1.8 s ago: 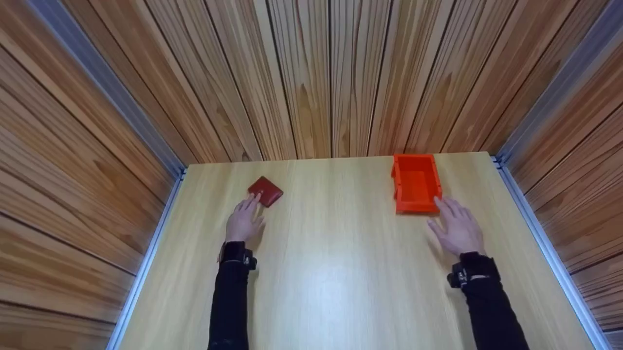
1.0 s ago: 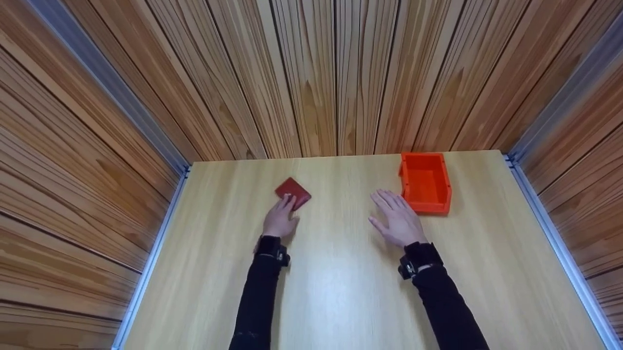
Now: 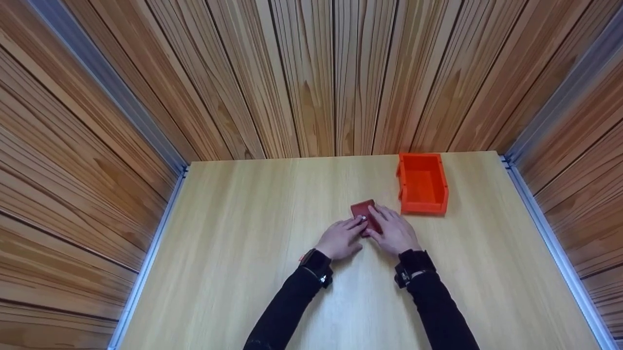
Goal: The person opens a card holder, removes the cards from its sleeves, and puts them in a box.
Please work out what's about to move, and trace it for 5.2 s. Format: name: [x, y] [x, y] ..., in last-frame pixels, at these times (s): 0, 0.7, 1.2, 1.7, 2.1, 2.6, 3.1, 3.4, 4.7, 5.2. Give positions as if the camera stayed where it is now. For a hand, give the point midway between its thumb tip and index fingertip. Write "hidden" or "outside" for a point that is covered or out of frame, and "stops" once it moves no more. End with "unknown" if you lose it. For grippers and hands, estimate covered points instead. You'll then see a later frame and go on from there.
red leather card holder: [366, 216] [366, 220] [369, 223] [370, 228] [369, 228] [370, 230] [371, 228] stops
left hand: [368, 235] [373, 243] [364, 233] [362, 231] [363, 232] [363, 232] [369, 227] stops
right hand: [373, 220] [377, 227] [378, 228] [372, 234] [372, 233] [383, 231] [383, 230] [384, 229] [387, 231] [396, 231]

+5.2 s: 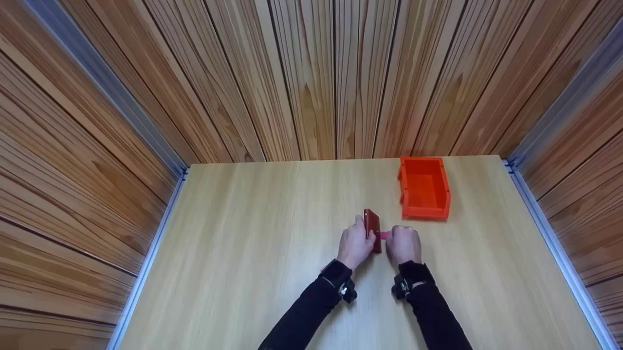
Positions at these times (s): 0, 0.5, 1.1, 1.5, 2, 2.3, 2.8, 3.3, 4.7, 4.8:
red leather card holder: [373, 229] [370, 230] [364, 233] [364, 233] [364, 234] [363, 231] [363, 230] [362, 229] [348, 234] [347, 234]
left hand: [373, 229] [367, 228] [358, 231] [359, 230] [360, 229] [376, 236] [375, 236] [371, 234] [331, 227] [331, 229]

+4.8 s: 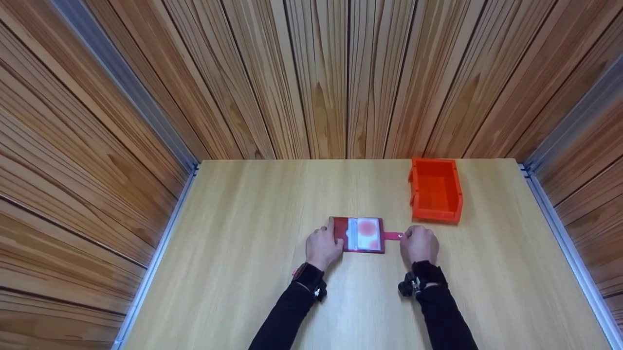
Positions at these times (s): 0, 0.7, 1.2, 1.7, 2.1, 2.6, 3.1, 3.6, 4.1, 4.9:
white card with red spot: [368, 233] [368, 233] [368, 233] [368, 233] [368, 233] [368, 233] [368, 233] [368, 233] [365, 234] [341, 232]
left hand: [339, 228] [339, 230] [339, 231] [339, 231] [339, 230] [358, 233] [361, 232] [363, 231] [361, 230] [337, 230]
right hand: [411, 239] [406, 230] [379, 232] stops

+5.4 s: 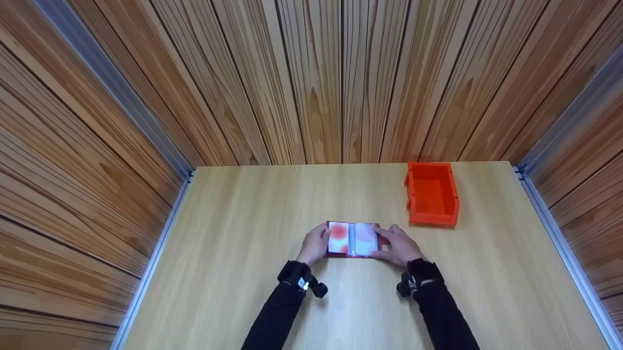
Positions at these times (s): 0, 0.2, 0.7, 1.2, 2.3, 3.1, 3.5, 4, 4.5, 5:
white card with red spot: [338, 237] [339, 233] [343, 219] [346, 220] [351, 224] [357, 224] [358, 225] [365, 221] [403, 204] [433, 200]
left hand: [334, 234] [335, 229] [337, 217] [340, 218] [346, 222] [337, 233] stops
right hand: [377, 241] [377, 241] [377, 241] [380, 232] [363, 221] [369, 220] [371, 222] [379, 219] [414, 203] [445, 201]

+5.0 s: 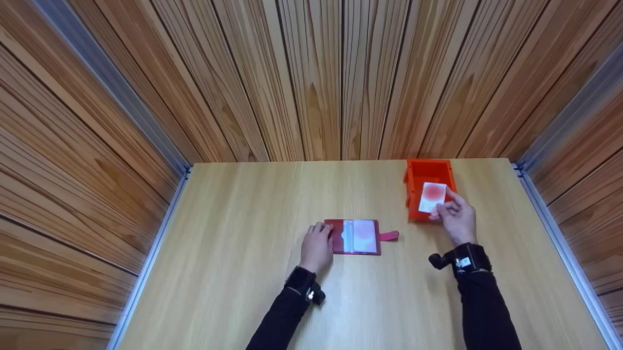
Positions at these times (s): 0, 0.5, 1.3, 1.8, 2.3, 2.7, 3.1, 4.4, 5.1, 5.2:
right hand: [445, 198] [452, 201] [448, 199] [444, 199] [441, 203] [441, 209] [442, 209] [382, 216] [374, 236] [374, 238]

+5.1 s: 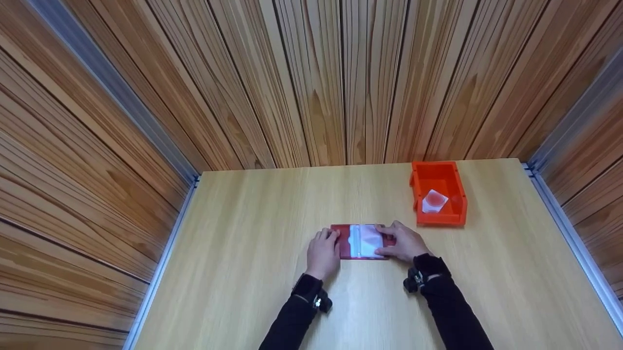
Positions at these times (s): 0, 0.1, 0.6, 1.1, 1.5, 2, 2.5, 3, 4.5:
left hand: [344, 238] [344, 238] [344, 238] [344, 238] [343, 235] [336, 224] [343, 237] [343, 237] [363, 239]
right hand: [381, 241] [381, 242] [385, 243] [387, 246] [378, 238] [360, 236] [359, 243] [371, 239] [384, 239]

